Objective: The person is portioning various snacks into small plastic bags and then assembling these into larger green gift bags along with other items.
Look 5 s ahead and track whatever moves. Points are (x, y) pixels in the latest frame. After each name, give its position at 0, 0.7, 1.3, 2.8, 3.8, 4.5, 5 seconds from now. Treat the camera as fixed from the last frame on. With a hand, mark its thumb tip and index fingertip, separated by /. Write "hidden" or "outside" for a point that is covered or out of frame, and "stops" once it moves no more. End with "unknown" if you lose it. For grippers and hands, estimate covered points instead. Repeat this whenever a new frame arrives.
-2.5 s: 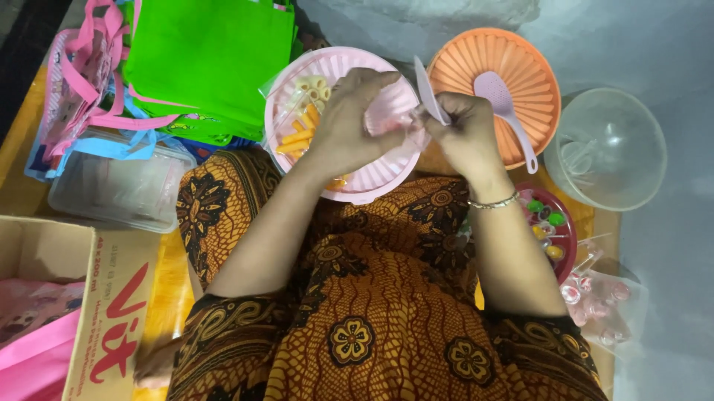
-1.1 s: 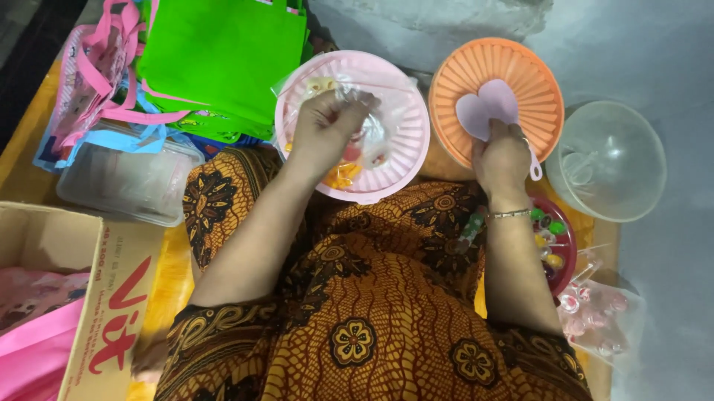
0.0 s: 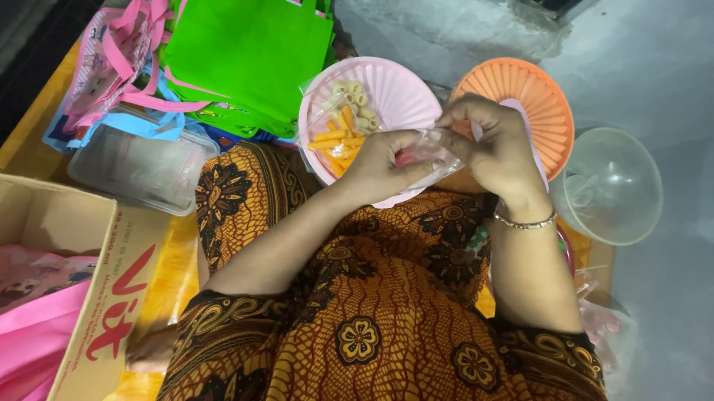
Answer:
small clear bag with red candy: (427, 157) (436, 173) (442, 186) (429, 209) (438, 207) (434, 208) (423, 219)
left hand: (433, 167)/(435, 154) (421, 197)/(433, 175) (417, 194)/(437, 183) (434, 217)/(439, 209) (419, 213)/(419, 215) (411, 209)/(406, 216) (416, 211)/(408, 213)
right hand: (438, 137)/(444, 131) (454, 129)/(455, 133) (481, 176)/(492, 176) (449, 205)/(449, 207) (459, 208)/(464, 206) (442, 220)/(443, 205) (432, 208)/(430, 213)

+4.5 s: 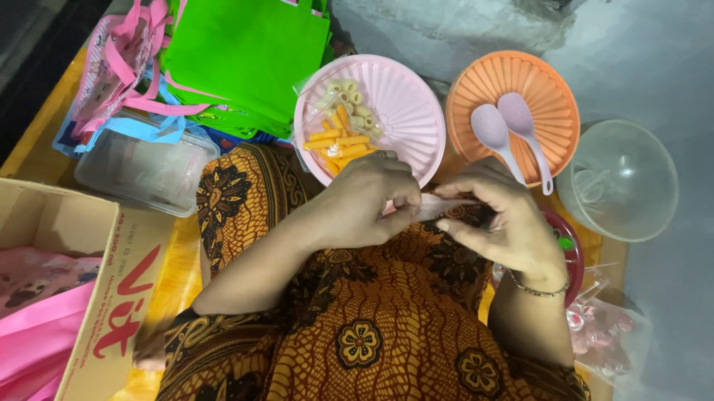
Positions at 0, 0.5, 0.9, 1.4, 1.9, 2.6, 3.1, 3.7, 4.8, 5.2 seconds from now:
small clear bag with red candy: (433, 207) (422, 218) (437, 213) (441, 215) (440, 210) (431, 189) (440, 142) (393, 125) (394, 136) (394, 136)
left hand: (410, 209)/(405, 215) (415, 210)/(407, 212) (415, 202)/(404, 203) (430, 211)/(436, 213) (426, 209)/(429, 208) (425, 183)/(430, 177) (400, 130)/(402, 109) (365, 101)/(358, 67) (296, 113)/(287, 86) (152, 100)/(164, 126)
right hand: (442, 219)/(442, 204) (432, 207)/(429, 212) (476, 210)/(481, 226) (470, 208)/(471, 205) (462, 208)/(468, 205) (452, 181)/(451, 176) (442, 147)/(440, 134) (409, 147)/(410, 126) (442, 208)/(442, 194) (444, 251)/(443, 240)

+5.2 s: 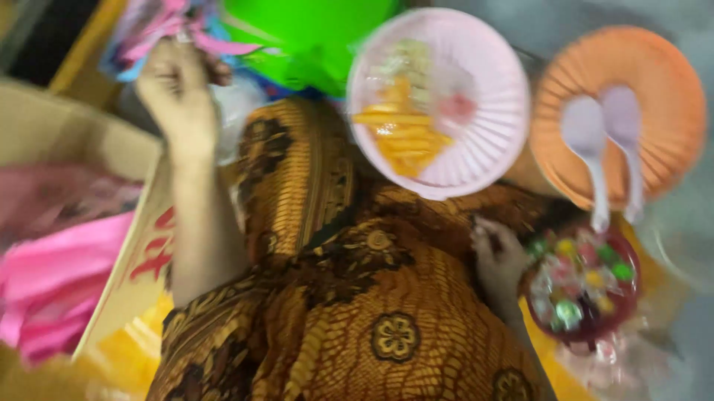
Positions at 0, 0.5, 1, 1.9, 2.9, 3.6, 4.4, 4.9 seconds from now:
green gift bag: (307, 33) (307, 33) (307, 33) (293, 1) hidden (387, 168) (394, 221) (394, 230)
left hand: (187, 39)/(199, 71) (127, 83)/(132, 97) (191, 91)/(188, 87) (266, 23)/(261, 21) (107, 135)/(41, 127) (246, 153)/(180, 10) (420, 205)/(437, 187) (420, 259)/(450, 221)
right hand: (479, 234)/(480, 222) (457, 227)/(454, 216) (438, 224)/(435, 213) (443, 217)/(439, 207) (465, 193)/(459, 174) (419, 207)/(448, 216) (499, 180)/(508, 178) (459, 224)/(514, 161)

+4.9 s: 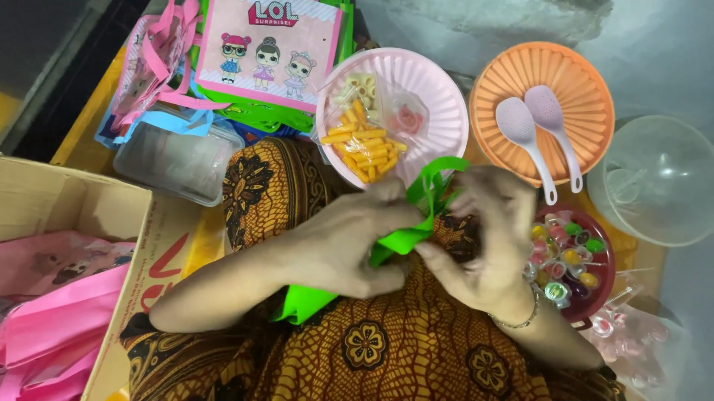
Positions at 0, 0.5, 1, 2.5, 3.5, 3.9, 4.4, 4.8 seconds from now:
green gift bag: (363, 247) (345, 254) (344, 250) (274, 200) (275, 207) (272, 216) (252, 194) (254, 209)
left hand: (391, 273)/(415, 235) (391, 227)/(384, 227) (310, 202)/(307, 201) (169, 194)/(192, 162) (209, 176)/(183, 96) (197, 210)/(212, 123) (159, 227)/(162, 122) (179, 249)/(200, 166)
right hand: (421, 236)/(460, 175) (438, 276)/(447, 269) (511, 316)/(497, 300) (361, 274)/(346, 249) (296, 317)/(316, 316) (294, 185)/(296, 152) (307, 218)/(293, 168) (374, 83)/(378, 38)

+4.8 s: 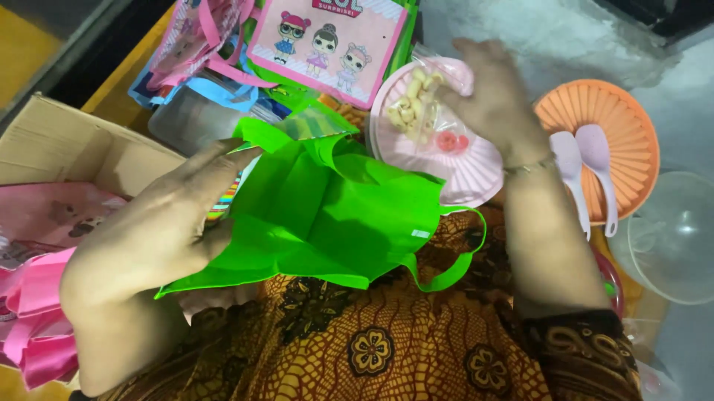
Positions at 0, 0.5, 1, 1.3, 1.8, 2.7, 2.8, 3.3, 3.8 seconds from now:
green gift bag: (318, 212) (304, 208) (293, 200) (284, 207) (286, 206) (273, 207) (264, 211) (271, 202) (276, 198)
small bag of orange stick snacks: (349, 115) (349, 115) (349, 115) (349, 115) (310, 111) (316, 140) (293, 165) (267, 193) (261, 218)
small bag of pale ring snacks: (415, 100) (431, 89) (303, 200) (308, 187) (313, 198) stops
left hand: (223, 234)/(260, 153) (221, 234)/(250, 141) (220, 224)/(243, 114) (209, 230)/(232, 125) (209, 244)/(226, 148) (195, 217)/(204, 117) (193, 214)/(204, 113) (198, 208)/(211, 110) (194, 218)/(212, 116)
right hand: (440, 90)/(455, 44) (443, 96)/(462, 62) (316, 217)/(321, 188) (315, 191)/(313, 168) (307, 83)/(299, 66) (358, 148)/(377, 144) (329, 177)/(321, 164) (291, 200)/(291, 194) (437, 127)/(441, 103)

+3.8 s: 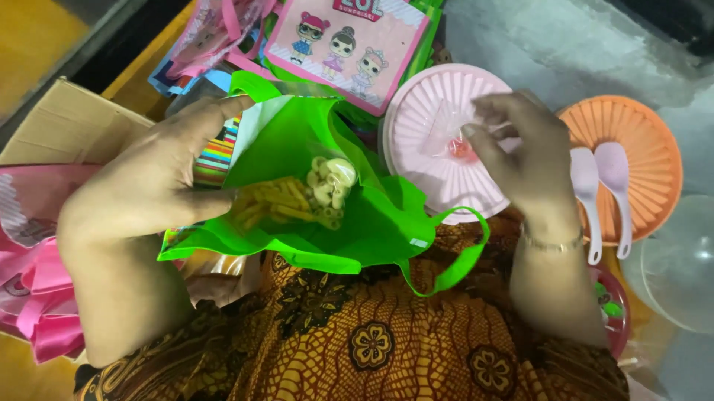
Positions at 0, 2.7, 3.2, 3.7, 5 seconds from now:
green gift bag: (301, 189) hidden hidden (354, 201) (337, 218)
right hand: (468, 128)/(473, 105) outside outside unknown

